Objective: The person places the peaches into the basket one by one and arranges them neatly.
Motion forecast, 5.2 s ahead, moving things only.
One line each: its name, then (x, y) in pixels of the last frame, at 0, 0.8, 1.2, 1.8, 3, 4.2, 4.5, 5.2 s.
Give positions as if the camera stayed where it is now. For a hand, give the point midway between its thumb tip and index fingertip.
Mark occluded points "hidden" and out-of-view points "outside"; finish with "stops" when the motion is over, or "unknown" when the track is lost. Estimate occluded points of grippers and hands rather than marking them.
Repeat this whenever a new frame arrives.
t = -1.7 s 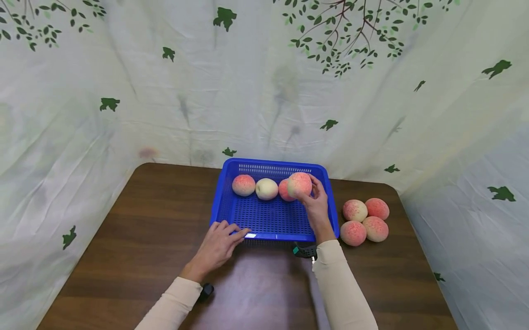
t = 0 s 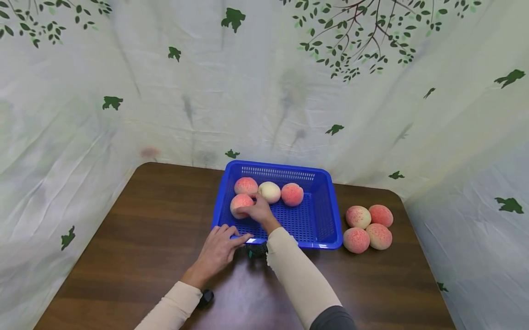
pink and cream peach: (379, 237) (379, 237) (379, 237) (379, 237) (379, 237) (380, 236) (380, 236) (392, 236)
right hand: (235, 202) (235, 204) (235, 204) (245, 202) (351, 198) (372, 233) (374, 233) (386, 232)

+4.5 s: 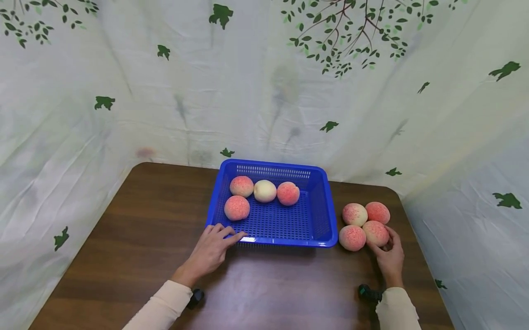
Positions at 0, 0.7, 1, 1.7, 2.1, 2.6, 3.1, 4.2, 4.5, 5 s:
pink and cream peach: (376, 234) (387, 234) (390, 225) (358, 198) (326, 190) (298, 190) (273, 200) (264, 210) stops
right hand: (370, 231) (382, 230) (385, 222) (354, 195) (321, 188) (292, 187) (265, 196) (256, 208) stops

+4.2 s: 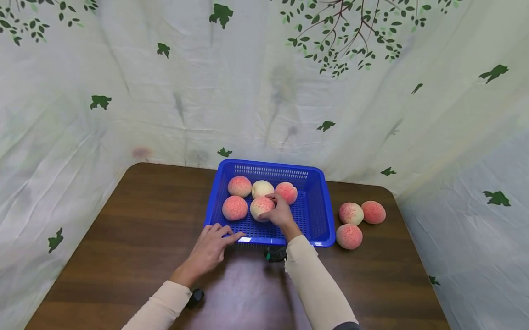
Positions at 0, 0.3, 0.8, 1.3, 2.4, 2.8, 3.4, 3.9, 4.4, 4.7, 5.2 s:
pink and cream peach: (349, 237) (349, 237) (349, 237) (349, 237) (349, 237) (349, 237) (349, 235) (353, 235) (359, 224) (358, 216) (335, 200)
right hand: (254, 207) (253, 207) (252, 207) (261, 198) (348, 210) (347, 227) (343, 232) (348, 232) (355, 218) (352, 211) (329, 196)

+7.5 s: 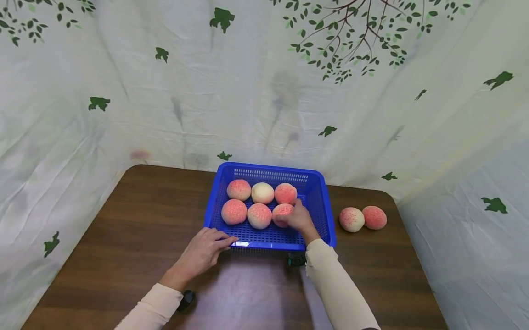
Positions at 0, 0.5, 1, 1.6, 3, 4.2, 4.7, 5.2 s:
pink and cream peach: (374, 217) (374, 217) (374, 217) (374, 217) (374, 219) (385, 217) (369, 204) (334, 198)
right hand: (276, 209) (283, 203) (304, 198) (363, 199) (368, 217) (380, 213) (365, 201) (330, 195)

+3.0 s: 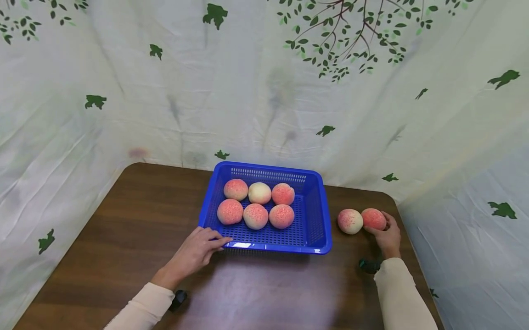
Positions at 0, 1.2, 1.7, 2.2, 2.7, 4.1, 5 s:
pink and cream peach: (373, 221) (384, 219) (367, 206) (331, 199) (296, 202) (235, 232) (238, 233)
right hand: (367, 219) (380, 215) (363, 203) (326, 196) (289, 198) (226, 229) (226, 229)

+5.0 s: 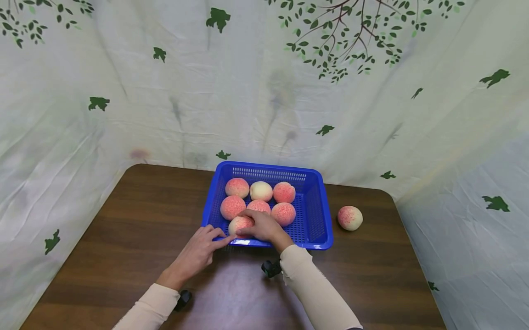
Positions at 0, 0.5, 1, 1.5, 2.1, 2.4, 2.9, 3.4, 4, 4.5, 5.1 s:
pink and cream peach: (350, 218) (350, 218) (350, 218) (350, 218) (350, 217) (350, 218) (352, 217) (347, 213) (334, 213) (314, 216) (300, 220)
right hand: (230, 223) (252, 217) (305, 198) (349, 199) (343, 212) (343, 213) (346, 213) (341, 209) (326, 208) (305, 212) (289, 217)

